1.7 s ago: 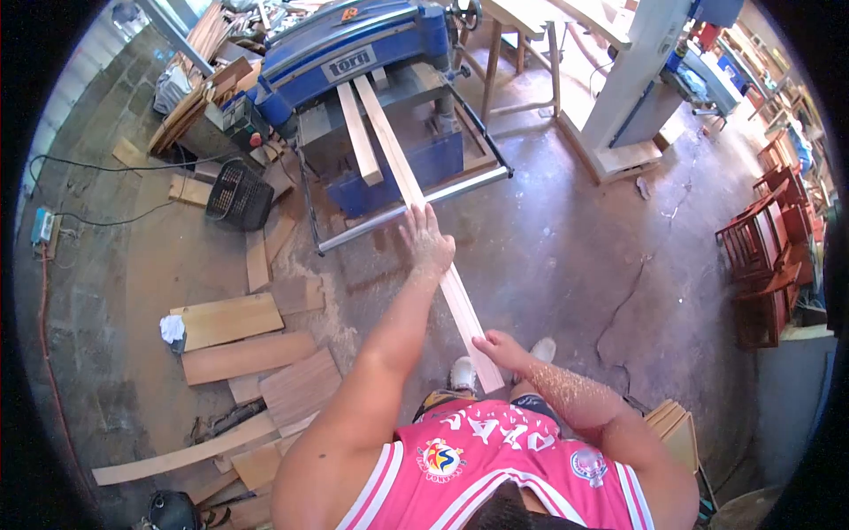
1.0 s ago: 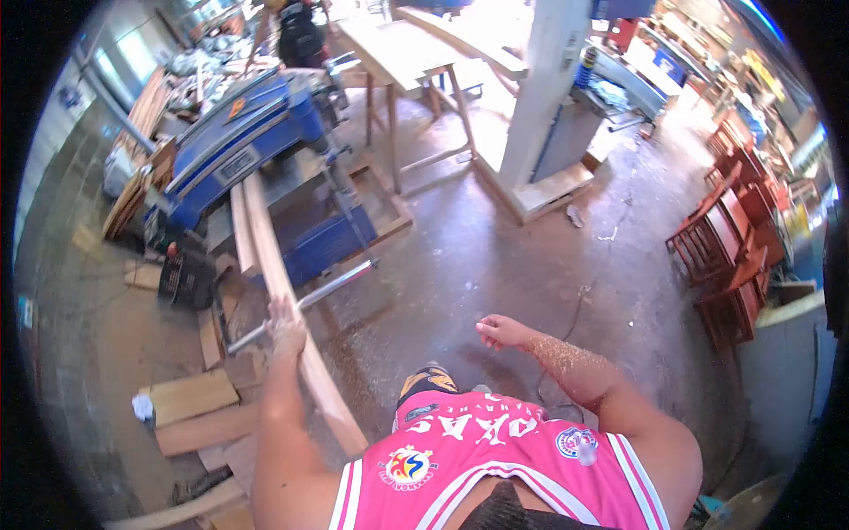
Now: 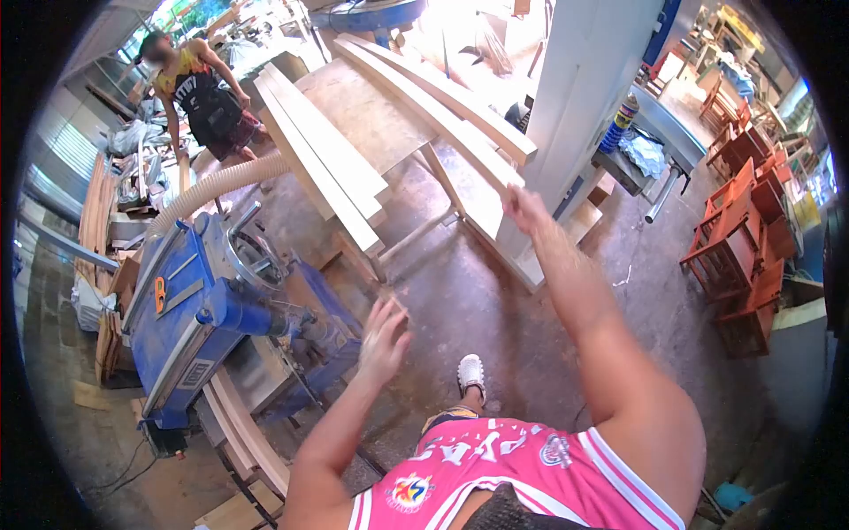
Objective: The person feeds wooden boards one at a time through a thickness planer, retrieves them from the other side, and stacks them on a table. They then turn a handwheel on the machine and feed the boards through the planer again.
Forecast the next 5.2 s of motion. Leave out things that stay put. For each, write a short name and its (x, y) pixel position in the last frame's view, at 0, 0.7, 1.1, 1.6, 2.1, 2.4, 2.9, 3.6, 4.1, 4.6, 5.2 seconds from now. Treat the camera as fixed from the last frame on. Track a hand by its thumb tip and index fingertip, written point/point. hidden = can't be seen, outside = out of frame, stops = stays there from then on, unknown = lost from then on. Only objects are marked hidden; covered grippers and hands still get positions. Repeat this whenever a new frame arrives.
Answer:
long pale wooden board: (431, 113) (536, 316) (535, 442) outside outside outside outside outside (346, 504) (317, 478) (268, 434)
left hand: (408, 337)/(401, 313) (510, 255)/(502, 249) (505, 442)/(551, 427) outside outside/(387, 529) outside/(390, 518) outside outside/(375, 518) (373, 514)/(360, 503) (361, 501)/(345, 490) (343, 494)/(329, 480)
right hand: (509, 186)/(508, 193) (606, 501)/(611, 481) (619, 501)/(636, 493) (634, 518)/(652, 515) outside outside outside outside outside (534, 494)/(541, 490) (501, 162)/(520, 141)

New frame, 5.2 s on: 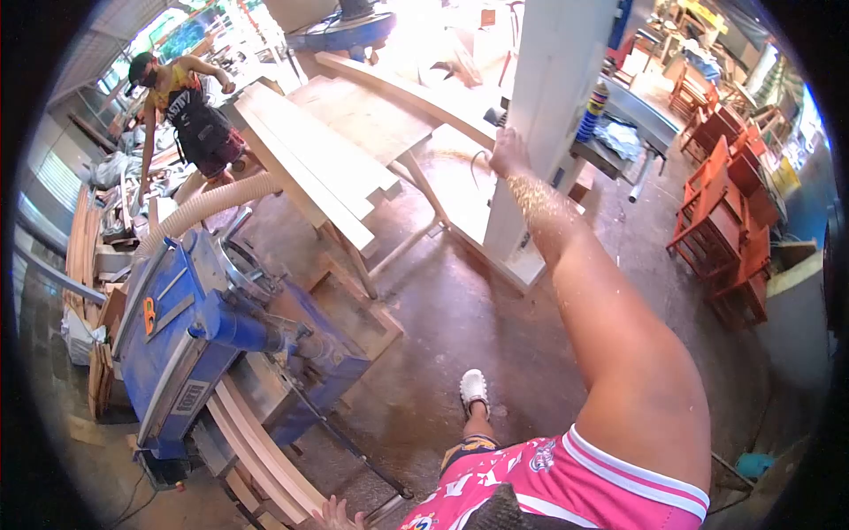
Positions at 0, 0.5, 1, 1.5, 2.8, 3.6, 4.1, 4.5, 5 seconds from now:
long pale wooden board: (272, 457) (281, 476) stops
long pale wooden board: (414, 97) (432, 131) (546, 304) (599, 458) outside outside outside outside outside
left hand: (359, 513)/(343, 499) (418, 315)/(407, 294) (484, 262)/(525, 251) (610, 469)/(615, 442) outside outside outside outside outside/(305, 529)
right hand: (485, 156)/(502, 134) (512, 229)/(522, 212) (633, 491)/(647, 476) (656, 516)/(641, 523) outside outside outside outside outside

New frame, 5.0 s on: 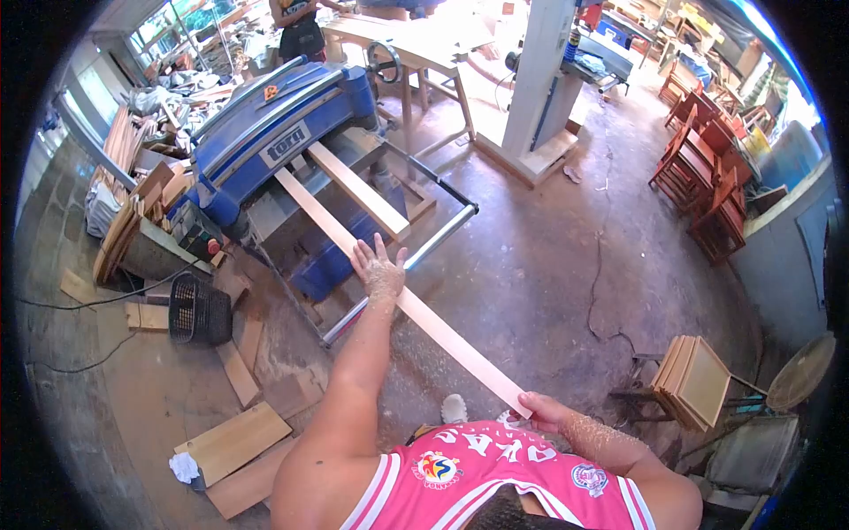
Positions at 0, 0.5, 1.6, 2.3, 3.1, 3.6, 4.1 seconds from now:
long pale wooden board: (391, 288) (382, 282) (371, 273) (356, 248) (345, 232) (340, 231) (334, 228)
left hand: (402, 250)/(373, 235) (391, 239)/(364, 225) (370, 242)/(340, 239) (369, 249)/(341, 238) (353, 230)/(328, 218) (343, 222)/(319, 213) (334, 220)/(312, 210)
right hand: (521, 394)/(511, 402) (509, 382)/(500, 392) (529, 303)/(519, 305) (450, 200)/(449, 177) (440, 187)/(433, 175) (439, 183)/(433, 171) (438, 187)/(434, 180)

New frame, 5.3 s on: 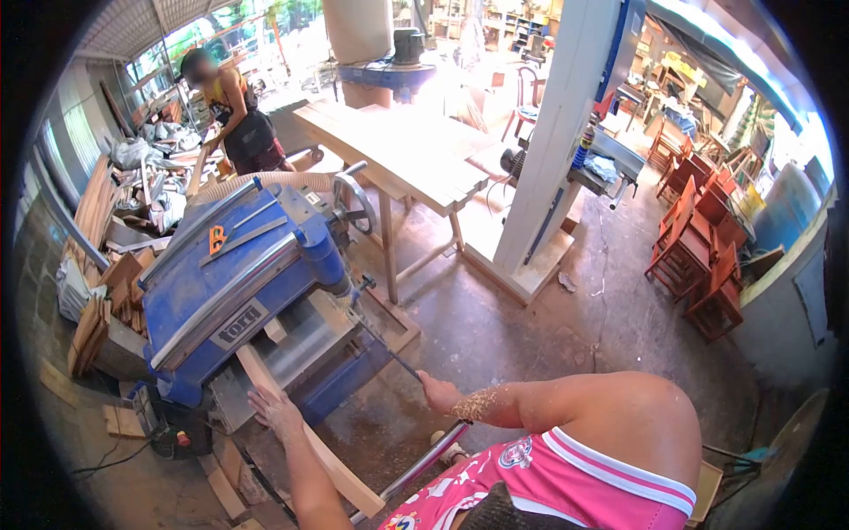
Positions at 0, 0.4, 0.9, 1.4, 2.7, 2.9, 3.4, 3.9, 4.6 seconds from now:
long pale wooden board: (295, 427) (297, 430) (290, 417) (274, 400) (273, 396) (271, 392) (265, 379) (260, 368) (254, 358)
left hand: (281, 396)/(256, 386) (275, 382)/(247, 375) (312, 435)/(282, 429) (319, 383)/(300, 385) (286, 410)/(266, 417) (280, 406)/(261, 413) (268, 394)/(250, 400) (258, 380)/(239, 387) (244, 361)/(225, 374)
right hand: (426, 389)/(419, 374) (423, 394)/(418, 371) (395, 220)/(391, 201) (355, 179)/(347, 165) stops

